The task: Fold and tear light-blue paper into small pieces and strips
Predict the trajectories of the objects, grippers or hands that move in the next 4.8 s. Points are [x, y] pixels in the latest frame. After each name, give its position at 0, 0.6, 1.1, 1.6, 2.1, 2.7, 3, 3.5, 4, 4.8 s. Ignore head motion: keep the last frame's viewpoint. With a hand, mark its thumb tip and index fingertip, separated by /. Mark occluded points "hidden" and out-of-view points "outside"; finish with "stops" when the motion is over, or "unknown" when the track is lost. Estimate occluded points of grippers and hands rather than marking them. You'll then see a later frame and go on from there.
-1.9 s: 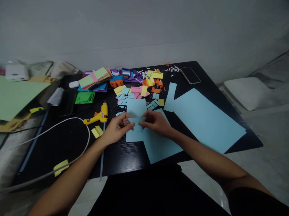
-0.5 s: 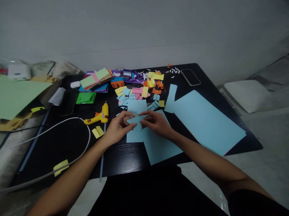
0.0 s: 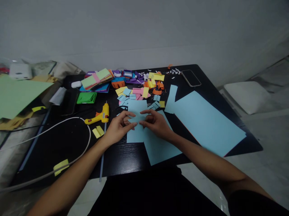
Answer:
left hand: [137, 123]/[135, 117] [135, 123]/[136, 114] [134, 121]/[134, 113] [138, 124]/[137, 118] [136, 122]/[137, 120] [134, 125]/[137, 123] [138, 124]/[137, 123] [137, 123]/[137, 124] [137, 122]/[136, 125] [137, 123]/[135, 127]
right hand: [138, 123]/[140, 114] [139, 122]/[141, 114] [140, 119]/[142, 115] [139, 123]/[140, 122] [139, 123]/[139, 121] [139, 124]/[141, 121] [138, 124]/[141, 122] [138, 124]/[140, 123] [138, 122]/[140, 122] [137, 123]/[139, 124]

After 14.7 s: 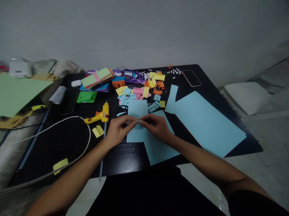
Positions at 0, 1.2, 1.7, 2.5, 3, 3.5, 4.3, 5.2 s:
left hand: [138, 122]/[138, 122] [137, 122]/[138, 120] [137, 122]/[138, 121] [135, 122]/[137, 115] [134, 122]/[136, 118] stops
right hand: [138, 123]/[138, 122] [138, 121]/[138, 120] [139, 120]/[139, 119] [140, 119]/[139, 116] [140, 120]/[140, 117] [140, 121]/[140, 121] [138, 121]/[138, 121] [139, 122]/[138, 120]

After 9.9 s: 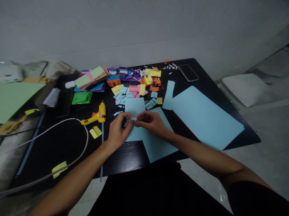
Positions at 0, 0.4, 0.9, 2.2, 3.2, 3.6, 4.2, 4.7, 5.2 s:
left hand: [132, 121]/[132, 117] [132, 121]/[131, 116] [132, 122]/[133, 115] [135, 126]/[139, 120] [136, 121]/[135, 121] [134, 119]/[134, 121] [135, 124]/[135, 118] [132, 125]/[132, 123] [132, 126]/[133, 125]
right hand: [134, 125]/[136, 119] [134, 124]/[137, 120] [135, 123]/[137, 119] [137, 120]/[138, 118] [136, 121]/[137, 118] [137, 120]/[137, 117] [139, 118]/[137, 116] stops

